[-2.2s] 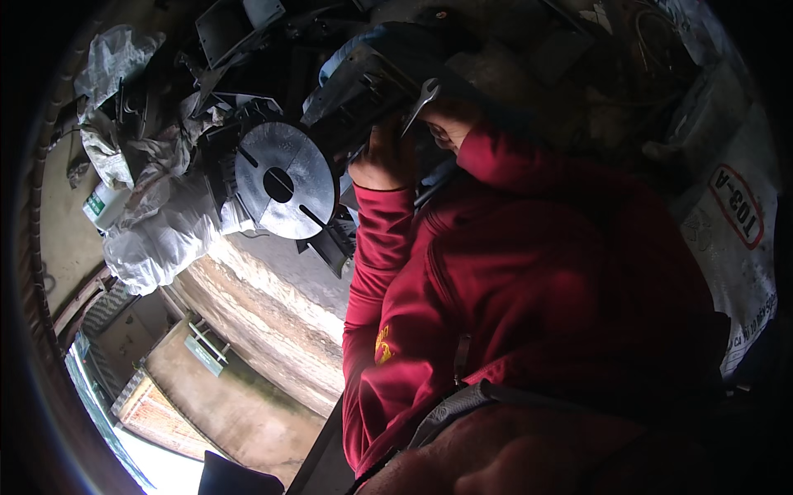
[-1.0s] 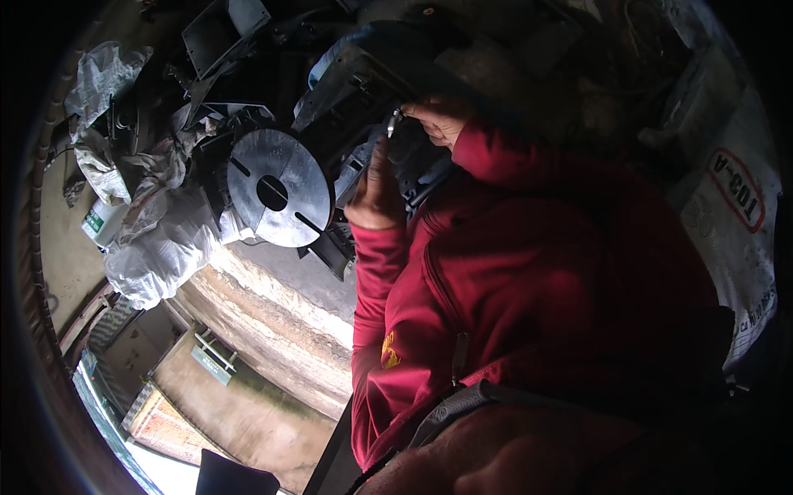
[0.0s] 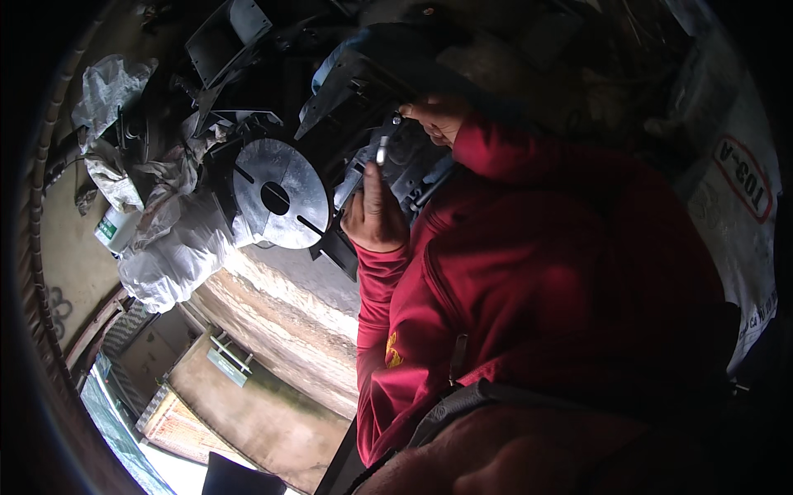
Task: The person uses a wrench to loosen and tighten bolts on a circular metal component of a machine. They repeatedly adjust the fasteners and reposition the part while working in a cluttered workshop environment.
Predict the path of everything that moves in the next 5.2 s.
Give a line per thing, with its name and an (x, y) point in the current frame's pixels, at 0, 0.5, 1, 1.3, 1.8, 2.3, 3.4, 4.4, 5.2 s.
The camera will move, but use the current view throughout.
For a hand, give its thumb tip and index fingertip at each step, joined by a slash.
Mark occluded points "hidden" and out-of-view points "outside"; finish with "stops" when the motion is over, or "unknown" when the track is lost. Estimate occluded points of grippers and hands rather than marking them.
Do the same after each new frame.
silver combination wrench: (379, 161) (374, 133) (378, 128) (412, 109) (418, 106) (408, 106) (396, 107) (414, 100) (421, 79)
black metal machine assembly with slotted disc: (342, 146) (343, 142) (341, 143) (342, 137) (348, 133) (342, 136) (330, 137) (347, 125) (361, 130)
left hand: (374, 169)/(365, 138) (380, 170)/(371, 139) (375, 159)/(366, 131) (405, 122)/(394, 113) (403, 115)/(396, 105) (402, 117)/(392, 103) (395, 116)/(379, 108) (407, 116)/(393, 107) (420, 93)/(405, 87)
right hand: (398, 107)/(417, 119) (404, 104)/(422, 115) (403, 103)/(420, 115) (410, 101)/(431, 112) (417, 103)/(433, 107) (411, 100)/(419, 108) (402, 101)/(420, 120) (425, 96)/(438, 105) (434, 67)/(452, 79)

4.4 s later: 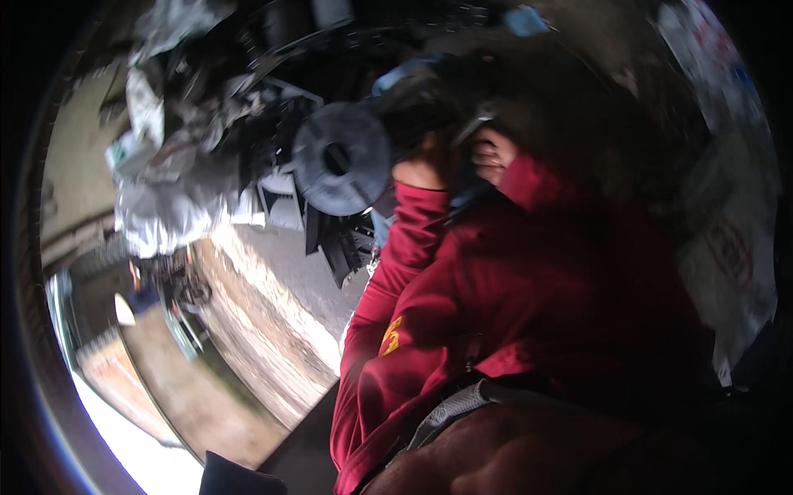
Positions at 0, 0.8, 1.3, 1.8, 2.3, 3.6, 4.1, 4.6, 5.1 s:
silver combination wrench: (466, 132) (479, 117) (482, 114) (487, 112) (485, 118) (486, 138) (481, 136) stops
black metal machine assembly with slotted disc: (399, 134) (405, 143) (406, 140) (406, 142) (410, 138) stops
left hand: (455, 144)/(447, 132) (474, 129)/(463, 118) (469, 125)/(461, 115) (472, 128)/(465, 120) (470, 135)/(459, 124) (468, 147)/(461, 137) stops
right hand: (472, 133)/(482, 144) (489, 111)/(500, 126) (490, 109)/(482, 113) (491, 109)/(481, 113) (494, 114)/(485, 118) (470, 125)/(487, 141) (474, 125)/(476, 137) (473, 127)/(464, 132) (473, 126)/(468, 134)

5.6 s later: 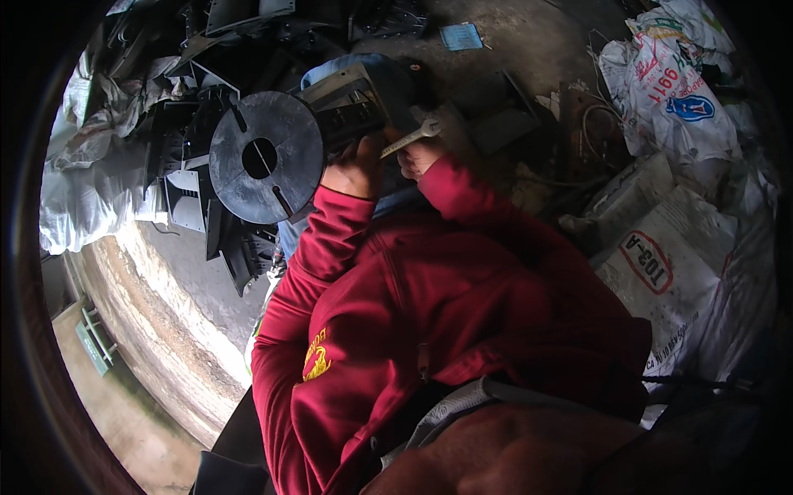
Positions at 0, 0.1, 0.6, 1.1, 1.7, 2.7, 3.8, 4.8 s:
silver combination wrench: (401, 144) (402, 145) (396, 146) (359, 176) (371, 178) (388, 172) (387, 169) (372, 179)
black metal machine assembly with slotted disc: (327, 140) (329, 138) (329, 136) (332, 143) (330, 145) (310, 147) stops
small silver bolt: hidden hidden hidden (381, 138) (376, 138) (363, 139) stops
left hand: (377, 154)/(375, 134) (378, 155)/(378, 135) (382, 156)/(381, 133) (364, 199)/(353, 195) (375, 194)/(388, 199) (398, 172)/(410, 189) (393, 167)/(405, 181) (378, 184)/(382, 197)
right hand: (389, 131)/(402, 147) (388, 129)/(402, 145) (387, 131)/(406, 146) (390, 125)/(406, 144) (386, 128)/(391, 140) (370, 127)/(363, 134) (370, 127)/(370, 144) (367, 127)/(382, 141)

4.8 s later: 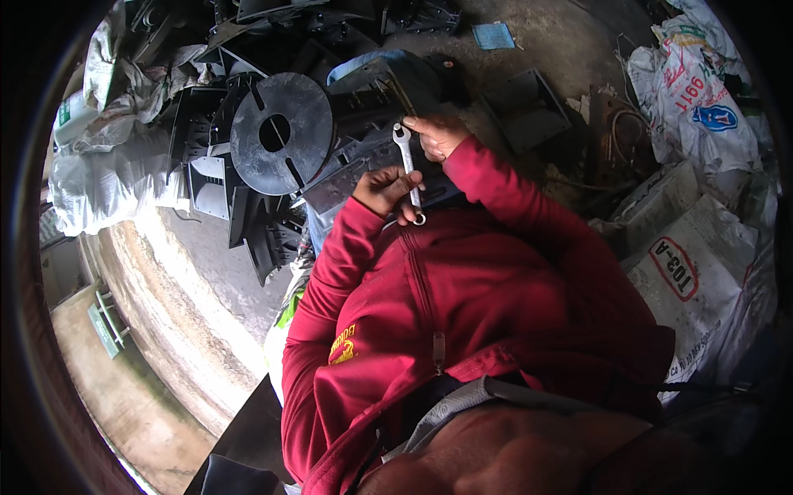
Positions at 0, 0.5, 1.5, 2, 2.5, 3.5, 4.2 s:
silver combination wrench: (410, 171) (418, 170) (391, 177) (429, 155) (403, 176) (403, 169) (425, 165)
left hand: (416, 175)/(419, 189) (424, 173)/(432, 186) (393, 176)/(397, 189) (431, 149)/(440, 160) (404, 174)/(408, 183) (398, 159)/(411, 167) (421, 152)/(431, 160)

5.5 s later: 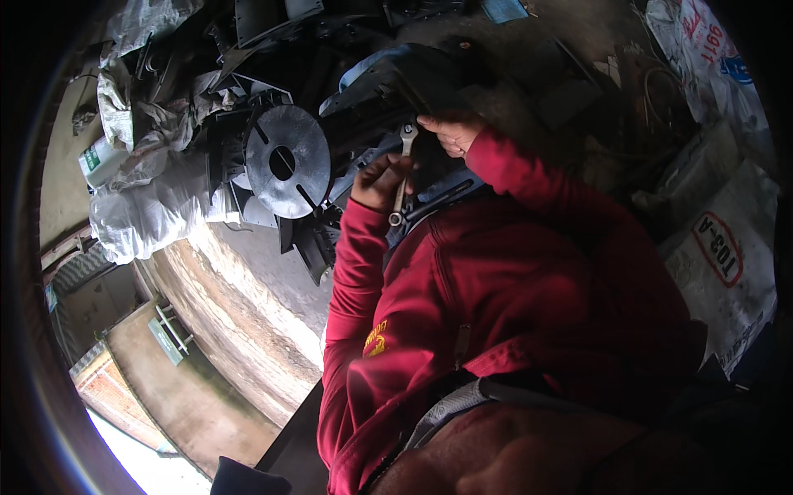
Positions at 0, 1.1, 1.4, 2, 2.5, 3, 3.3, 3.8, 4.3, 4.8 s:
silver combination wrench: (403, 174) (433, 176) (448, 150) (431, 171) (397, 178) (450, 158) (446, 152) (431, 170) (393, 189) (450, 155)
left hand: (406, 157)/(414, 166) (424, 162)/(432, 173) (433, 138)/(445, 146) (422, 154)/(429, 166) (398, 156)/(407, 165) (432, 143)/(446, 154) (423, 137)/(439, 147) (421, 149)/(432, 161) (395, 162)/(403, 173) (432, 141)/(443, 149)
right hand: (421, 114)/(435, 131) (419, 119)/(435, 135) (421, 114)/(418, 132) (417, 116)/(431, 131) (416, 114)/(436, 130) (421, 117)/(419, 131) (417, 117)/(419, 132) (418, 116)/(424, 130) (416, 116)/(438, 129) (422, 115)/(415, 126)

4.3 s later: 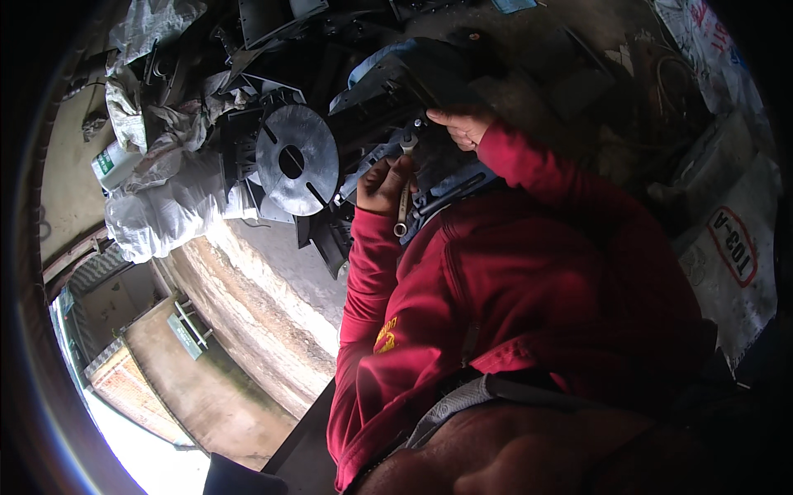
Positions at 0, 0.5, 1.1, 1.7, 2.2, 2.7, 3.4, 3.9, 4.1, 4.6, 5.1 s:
silver combination wrench: (405, 184) (462, 149) (409, 137) (416, 147) (417, 148) (421, 138) (421, 202) (467, 161) (469, 153) (477, 137) (454, 156)
black metal machine assembly with slotted disc: (361, 132) (365, 133) (363, 130) (364, 132) (364, 133) (368, 130) (371, 136) (379, 133) (379, 135) (381, 133) (386, 132)
left hand: (406, 157)/(415, 168) (443, 135)/(455, 143) (419, 146)/(407, 133) (426, 136)/(415, 121) (424, 134)/(414, 117) (424, 134)/(417, 115) (428, 204)/(437, 205) (475, 165)/(488, 180) (477, 154)/(495, 168) (482, 135)/(499, 148) (453, 150)/(463, 157)
right hand: (427, 110)/(450, 123) (433, 109)/(426, 120) (429, 110)/(443, 122) (431, 113)/(433, 123) (430, 111)/(441, 125) (439, 114)/(432, 119) (433, 110)/(457, 124) (441, 107)/(460, 123) (444, 108)/(452, 125) (445, 103)/(449, 120) (451, 108)/(462, 121)

